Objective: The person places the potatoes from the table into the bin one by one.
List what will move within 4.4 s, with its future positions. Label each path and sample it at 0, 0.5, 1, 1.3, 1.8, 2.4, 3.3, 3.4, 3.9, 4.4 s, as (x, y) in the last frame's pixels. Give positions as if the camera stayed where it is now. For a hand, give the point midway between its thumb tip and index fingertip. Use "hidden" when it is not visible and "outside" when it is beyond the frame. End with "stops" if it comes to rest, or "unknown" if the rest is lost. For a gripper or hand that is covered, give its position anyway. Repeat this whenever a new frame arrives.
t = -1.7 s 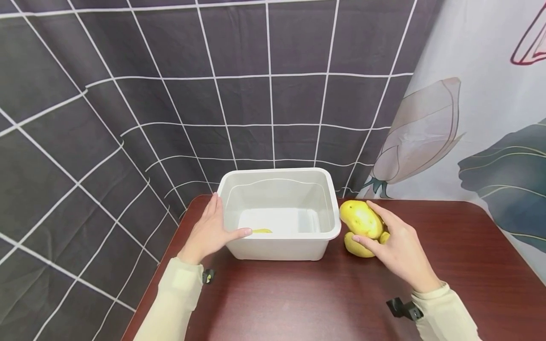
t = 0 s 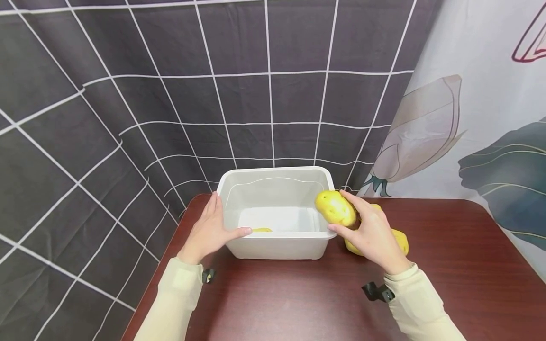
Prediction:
yellow potato: (336, 208) (328, 208) (322, 207) (318, 206) (312, 205) (306, 209) (304, 210) (303, 211) (283, 217) (283, 217)
right hand: (339, 210) (332, 209) (325, 209) (321, 208) (313, 207) (306, 210) (303, 211) (303, 212) (306, 209) (313, 206)

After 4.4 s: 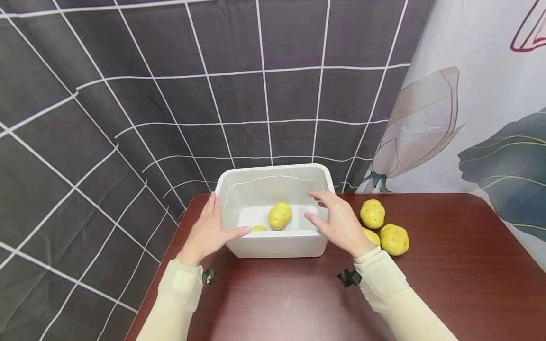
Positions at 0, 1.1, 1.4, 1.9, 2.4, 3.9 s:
right hand: (311, 204) (336, 201) (345, 202) (354, 204) (362, 207) (367, 228)

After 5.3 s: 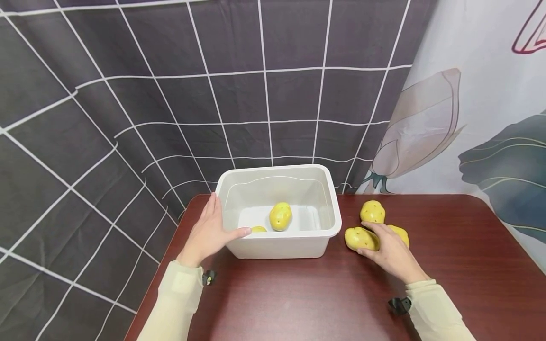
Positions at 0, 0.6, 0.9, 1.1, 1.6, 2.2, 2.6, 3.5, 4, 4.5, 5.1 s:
yellow potato: (361, 240) (361, 239) (360, 239) (360, 239) (360, 240) (360, 240) (360, 239) (359, 239) (358, 236) (359, 231) (360, 227)

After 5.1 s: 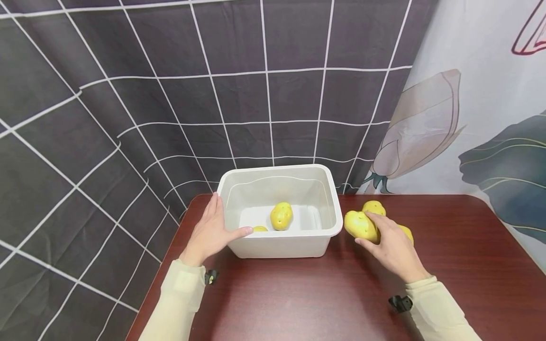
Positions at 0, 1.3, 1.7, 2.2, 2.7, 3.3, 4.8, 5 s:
yellow potato: (361, 226) (362, 219) (363, 216) (363, 214) (363, 212) (361, 211) (353, 208) (351, 207)
right hand: (366, 228) (367, 222) (368, 219) (369, 215) (368, 214) (366, 212) (357, 210) (355, 210)

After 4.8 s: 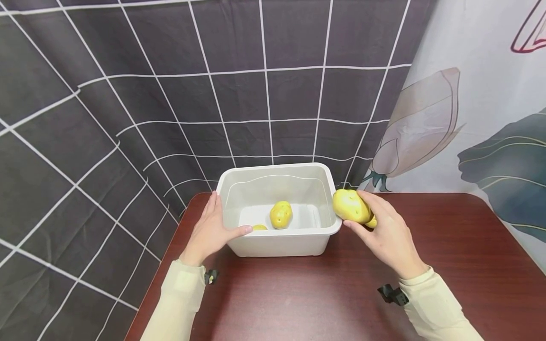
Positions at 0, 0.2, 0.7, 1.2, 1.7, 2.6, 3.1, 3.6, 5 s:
yellow potato: (352, 207) (349, 206) (346, 206) (343, 206) (339, 206) (332, 205) (328, 205) (323, 204) (315, 205)
right hand: (356, 209) (354, 209) (350, 209) (348, 209) (344, 209) (337, 209) (333, 208) (329, 207) (319, 208)

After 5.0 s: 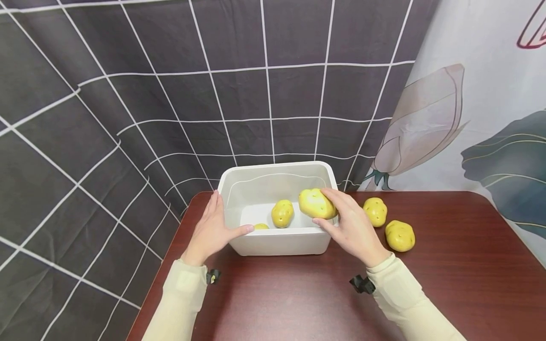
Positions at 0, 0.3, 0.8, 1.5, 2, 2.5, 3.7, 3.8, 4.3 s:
yellow potato: (317, 205) (316, 205) (313, 206) (312, 207) (311, 209) (309, 223) stops
right hand: (321, 207) (319, 207) (316, 208) (314, 209) (314, 210) (314, 211) (330, 209) (332, 209) (338, 209)

